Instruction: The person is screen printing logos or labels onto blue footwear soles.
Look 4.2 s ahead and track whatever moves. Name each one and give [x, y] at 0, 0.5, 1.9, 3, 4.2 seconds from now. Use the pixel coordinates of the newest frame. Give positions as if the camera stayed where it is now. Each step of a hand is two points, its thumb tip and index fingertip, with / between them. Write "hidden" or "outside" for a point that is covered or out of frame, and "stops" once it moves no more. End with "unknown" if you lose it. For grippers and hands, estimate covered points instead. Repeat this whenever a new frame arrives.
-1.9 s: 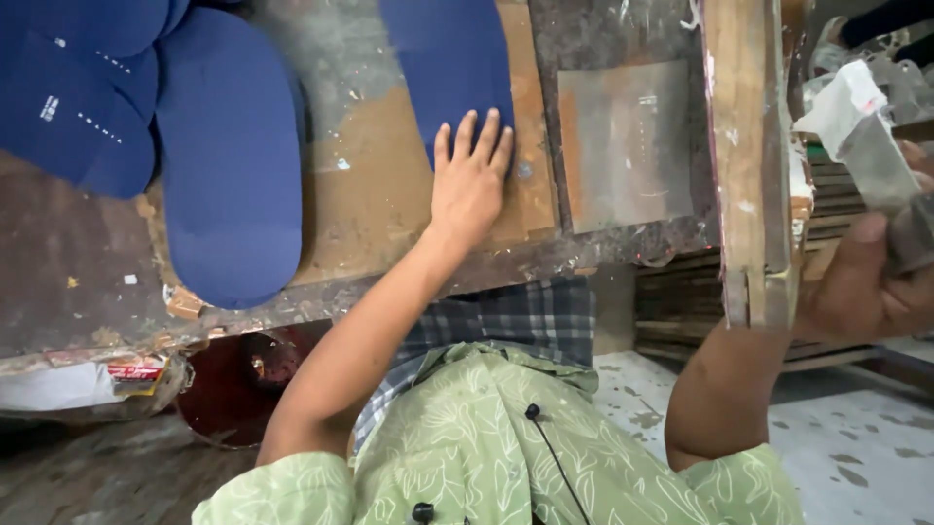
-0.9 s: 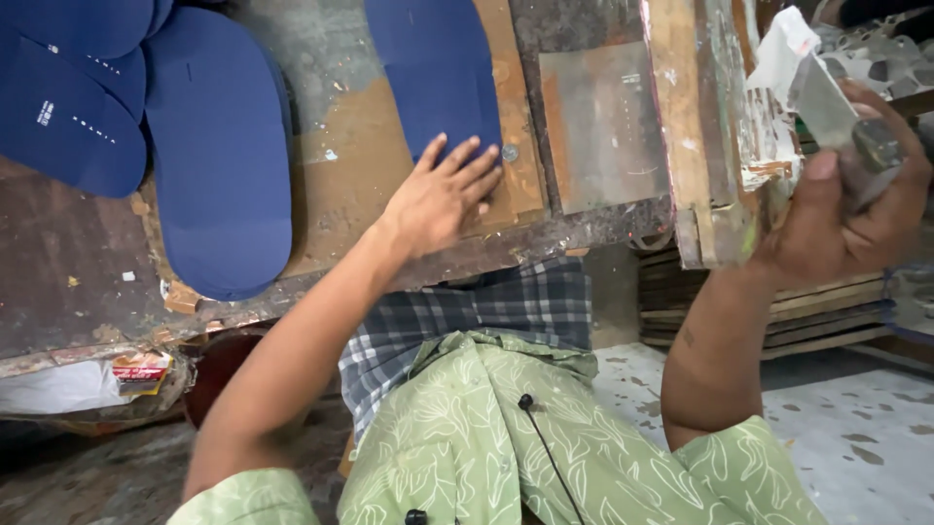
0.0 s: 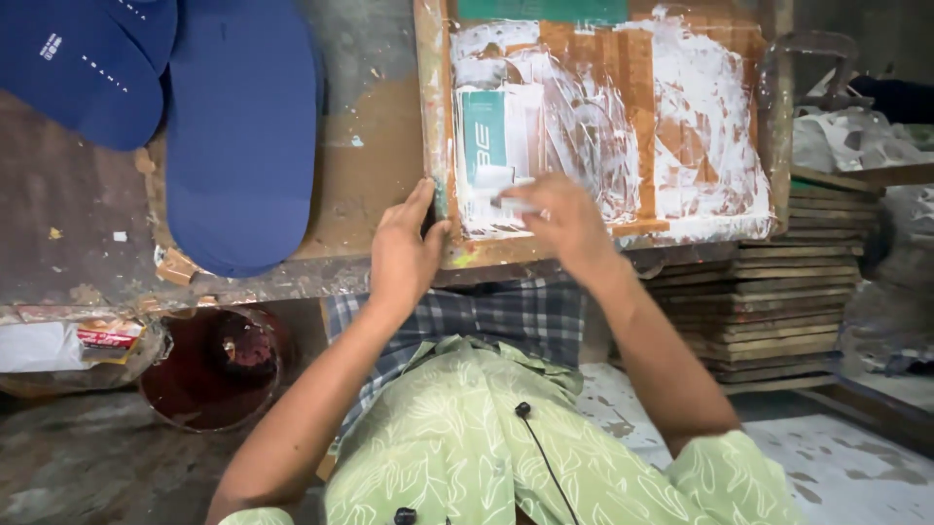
wooden screen printing frame: [601, 95] [604, 87] [807, 86] [790, 168] [612, 102]
small ink-covered squeegee: [506, 193] [491, 191] [880, 169] [896, 196] [516, 118]
blue insole: [242, 128] [242, 128] [242, 128] [478, 95] hidden
left hand: [445, 226]/[426, 180] [448, 228]/[430, 178] [346, 53]/outside [537, 294]/[532, 219] [449, 226]/[431, 179]
right hand: [521, 215]/[508, 191] [517, 212]/[496, 201] [849, 211]/[839, 202] [892, 243]/[900, 208] [528, 137]/[521, 120]

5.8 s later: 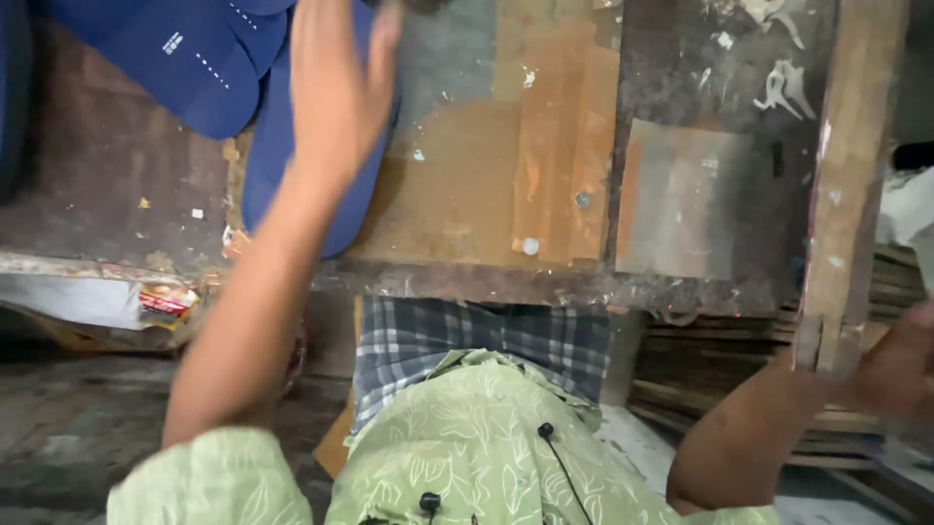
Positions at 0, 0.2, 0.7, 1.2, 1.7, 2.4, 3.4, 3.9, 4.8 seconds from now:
wooden screen printing frame: [858, 146] [838, 157] [837, 205] [788, 195] [680, 135] [677, 131] [877, 157] [832, 205] [719, 147]
small ink-covered squeegee: [919, 233] [916, 211] outside [864, 244] [575, 236] [559, 240] [784, 241] outside [644, 218]
blue insole: [299, 131] [324, 121] [548, 88] [581, 110] hidden hidden hidden [389, 15] [389, 15]
blue insole: hidden hidden [350, 122] [350, 122] [350, 122] [350, 122] [350, 122] [490, 130] [303, 3]
left hand: [384, 16]/outside [374, 244]/[335, 190] [595, 229]/[582, 163] [597, 291]/[600, 219] [504, 221]/[490, 178] [508, 227]/[502, 184] unknown
right hand: outside/[933, 292] [925, 294]/[910, 298] outside [869, 289]/[893, 265] [590, 252]/[578, 226] [569, 262]/[550, 231] [912, 315]/[907, 308] outside/[921, 281] [665, 261]/[653, 224]

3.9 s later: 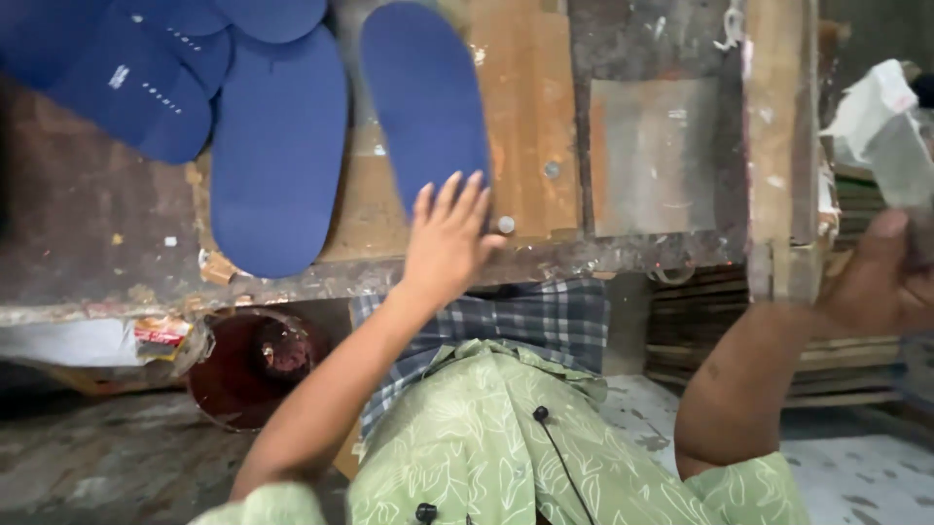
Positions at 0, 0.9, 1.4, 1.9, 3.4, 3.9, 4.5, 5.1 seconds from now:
wooden screen printing frame: [785, 131] [648, 92] [620, 88] [615, 85] [788, 117] [814, 151] [635, 88] [634, 87]
small ink-covered squeegee: [897, 153] [589, 180] [520, 127] [525, 226] [900, 151] [928, 174] [556, 235] [519, 188]
blue insole: [426, 114] [191, 34] stops
blue insole: [277, 153] [277, 153] [277, 153] [277, 153] [425, 121] [508, 86] hidden hidden
left hand: [492, 231]/[475, 184] [513, 207]/[493, 150] [463, 227]/[441, 180] [469, 224]/[451, 177] [478, 245]/[464, 192] [577, 256]/[557, 179] [480, 209]/[453, 173] [470, 226]/[452, 179]
right hand: [913, 213]/[889, 199] [620, 222]/[598, 186] [534, 150]/[515, 130] [547, 240]/[522, 211] [903, 196]/[898, 163] [931, 215]/[933, 171] [577, 249]/[555, 218] [534, 214]/[513, 195]

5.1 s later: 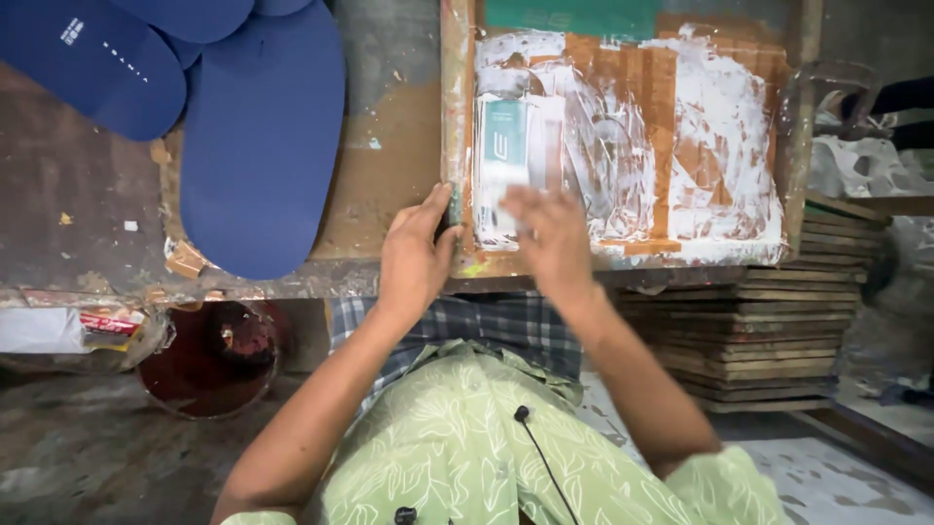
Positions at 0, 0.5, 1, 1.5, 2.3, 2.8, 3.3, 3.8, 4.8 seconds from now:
wooden screen printing frame: [628, 108] [712, 116] [796, 117] [813, 151] [784, 181] [616, 114] [623, 112] [617, 114] [893, 115]
small ink-covered squeegee: [511, 197] [750, 192] [820, 190] [880, 189] [892, 209] [552, 220] [516, 108] [523, 243] outside
blue insole: hidden [501, 90] [366, 72] hidden hidden hidden hidden hidden outside
blue insole: [263, 139] [263, 139] [263, 139] [291, 151] [491, 110] hidden hidden hidden hidden
left hand: [460, 232]/[445, 184] [493, 147]/[483, 104] [287, 83]/[283, 78] [376, 244]/[368, 223] [547, 309]/[543, 239] [462, 224]/[432, 185] [458, 243]/[441, 195] [463, 246]/[449, 198] unknown
right hand: [524, 224]/[505, 204] [743, 237]/[759, 223] [852, 271]/[863, 258] [880, 255]/[867, 263] [878, 262]/[911, 233] [560, 242]/[555, 215] [528, 127]/[520, 104] [535, 258]/[518, 229] [910, 308]/[907, 315]

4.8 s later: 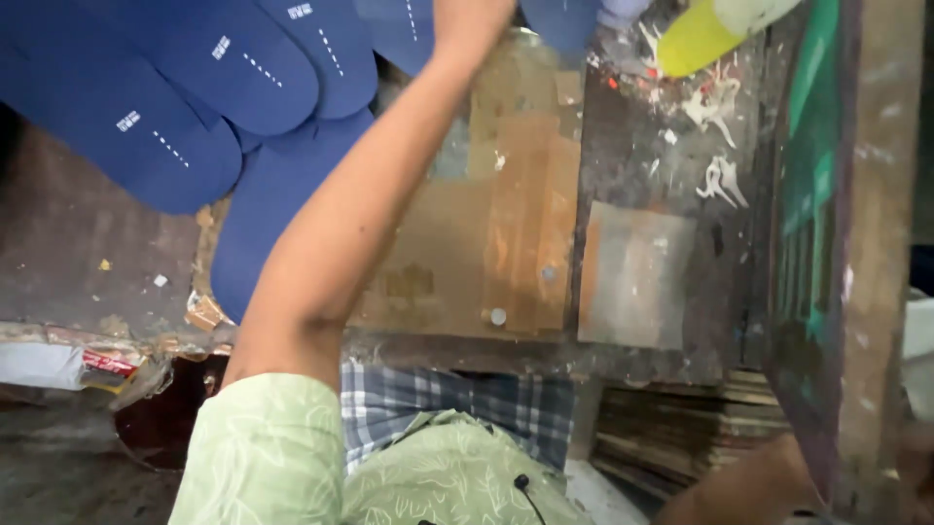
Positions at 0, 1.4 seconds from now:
wooden screen printing frame: [846, 248] [635, 223]
small ink-covered squeegee: [919, 365] [625, 228]
right hand: [876, 416]/[875, 423] [628, 245]/[622, 220]

